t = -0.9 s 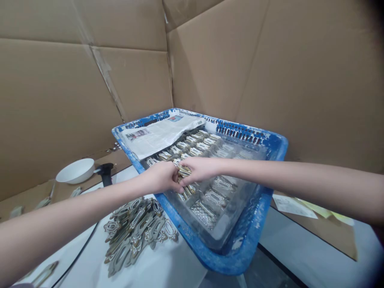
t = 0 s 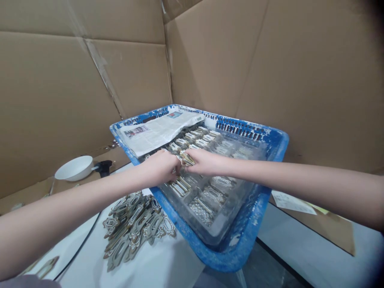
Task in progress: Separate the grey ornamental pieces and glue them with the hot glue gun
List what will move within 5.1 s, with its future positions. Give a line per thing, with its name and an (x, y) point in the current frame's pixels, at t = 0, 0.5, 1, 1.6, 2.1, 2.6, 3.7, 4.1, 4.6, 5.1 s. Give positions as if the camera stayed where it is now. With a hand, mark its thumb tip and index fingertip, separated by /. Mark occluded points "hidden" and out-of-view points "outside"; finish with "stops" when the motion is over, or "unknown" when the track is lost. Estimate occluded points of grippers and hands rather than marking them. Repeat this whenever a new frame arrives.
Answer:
bunch of grey and gold ornamental pieces: (187, 161) (186, 160) (187, 158) (187, 158) (191, 157) (195, 160) (195, 162) (194, 166) (194, 171) (192, 173)
left hand: (176, 176)/(177, 175) (177, 178)/(177, 181) (177, 171)/(181, 171) (183, 168)/(182, 170) (189, 166)/(183, 164) (189, 171)/(187, 172) (191, 166)/(189, 161) (190, 167)/(189, 168) (191, 172)/(195, 176) (191, 170)/(191, 176)
right hand: (187, 170)/(185, 165) (186, 170)/(188, 165) (190, 170)/(191, 163) (185, 167)/(185, 160) (190, 164)/(190, 162) (193, 163)/(198, 162) (193, 164)/(195, 169) (193, 159)/(199, 160) (198, 154)/(206, 162) (203, 163)/(201, 163)

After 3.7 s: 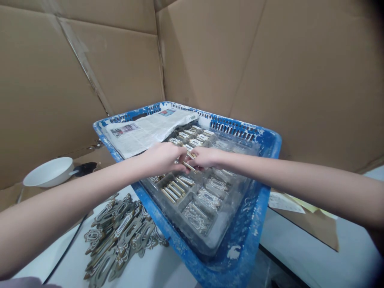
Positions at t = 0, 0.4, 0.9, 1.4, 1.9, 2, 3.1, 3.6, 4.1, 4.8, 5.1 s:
bunch of grey and gold ornamental pieces: (189, 164) (188, 169) (188, 174) (186, 176) (185, 174) (185, 175) (185, 180) (180, 182) (176, 177) hidden hidden
left hand: (185, 169)/(183, 163) (184, 170)/(183, 170) (185, 174)/(188, 178) (184, 173)/(185, 179) (180, 172)/(184, 167) (179, 170)/(183, 166) (164, 175)/(180, 182) unknown
right hand: (187, 166)/(189, 171) (187, 161)/(193, 162) (193, 156)/(201, 164) (197, 165)/(196, 165) (194, 167)/(193, 167) (193, 169)/(193, 170) (194, 174)/(187, 178) (197, 179)/(188, 184) (172, 170)/(174, 174) outside outside

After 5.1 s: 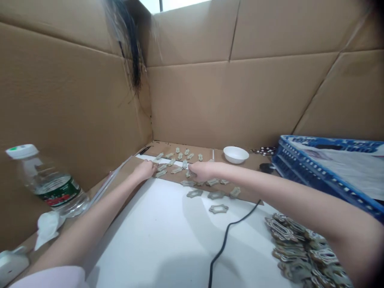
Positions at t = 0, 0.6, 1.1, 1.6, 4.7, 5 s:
left hand: (157, 168)/(152, 171) (161, 175)/(161, 172) (159, 168)/(159, 164) (163, 170)/(162, 166) unknown
right hand: (197, 179)/(192, 174) (188, 187)/(185, 183) (193, 190)/(188, 187) (191, 184)/(188, 182) unknown

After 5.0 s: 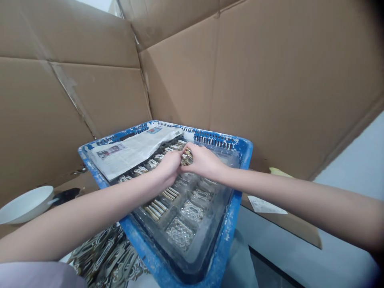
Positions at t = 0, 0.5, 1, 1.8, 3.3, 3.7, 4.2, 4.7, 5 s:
bunch of grey and gold ornamental pieces: (186, 158) (193, 160) (188, 170) (185, 172) (194, 172) (197, 181) (199, 176) (198, 155) (197, 152)
left hand: (186, 153)/(191, 152) (188, 165)/(192, 158) (181, 179)/(181, 176) (178, 184)/(184, 179) (181, 181)/(178, 184) (178, 181)/(176, 183) (176, 180)/(185, 186) (176, 176)/(187, 182) (175, 176)/(186, 180)
right hand: (180, 170)/(184, 154) (189, 172)/(191, 163) (187, 183)/(188, 172) (184, 183)/(185, 174) (193, 184)/(189, 177) (198, 192)/(186, 186) (199, 189)/(189, 180) (192, 168)/(192, 160) (194, 161)/(197, 159)

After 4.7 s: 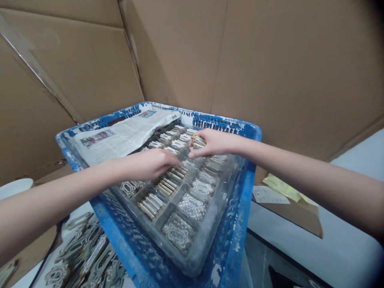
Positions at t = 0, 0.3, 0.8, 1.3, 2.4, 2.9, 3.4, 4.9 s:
bunch of grey and gold ornamental pieces: (197, 143) (197, 139) (190, 138) (192, 141) (188, 133) (187, 132) stops
left hand: (171, 167)/(185, 173) (170, 167)/(184, 171) (187, 145)/(183, 139) (187, 142)/(185, 138) (184, 133)/(186, 132) (184, 135)/(184, 128) (183, 136)/(184, 130) (185, 132)/(190, 122)
right hand: (191, 158)/(191, 148) (194, 150)/(196, 147) (184, 144)/(187, 147) (184, 130)/(184, 148) (186, 135)/(196, 139) (194, 128)/(195, 129) (195, 128)/(196, 129) (194, 123)/(193, 124)

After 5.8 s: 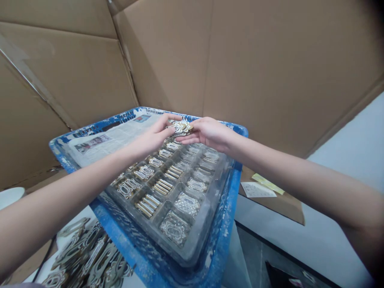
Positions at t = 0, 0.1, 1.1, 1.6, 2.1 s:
bunch of grey and gold ornamental pieces: (181, 127) (181, 129) (178, 141) (179, 148) (179, 153)
left hand: (177, 130)/(184, 122) (177, 128)/(186, 126) (176, 137)/(178, 140) (185, 141)/(185, 151) (178, 157)/(179, 154)
right hand: (186, 131)/(179, 129) (187, 131)/(178, 128) (187, 146)/(189, 136) (181, 156)/(178, 146) (188, 163)/(188, 165)

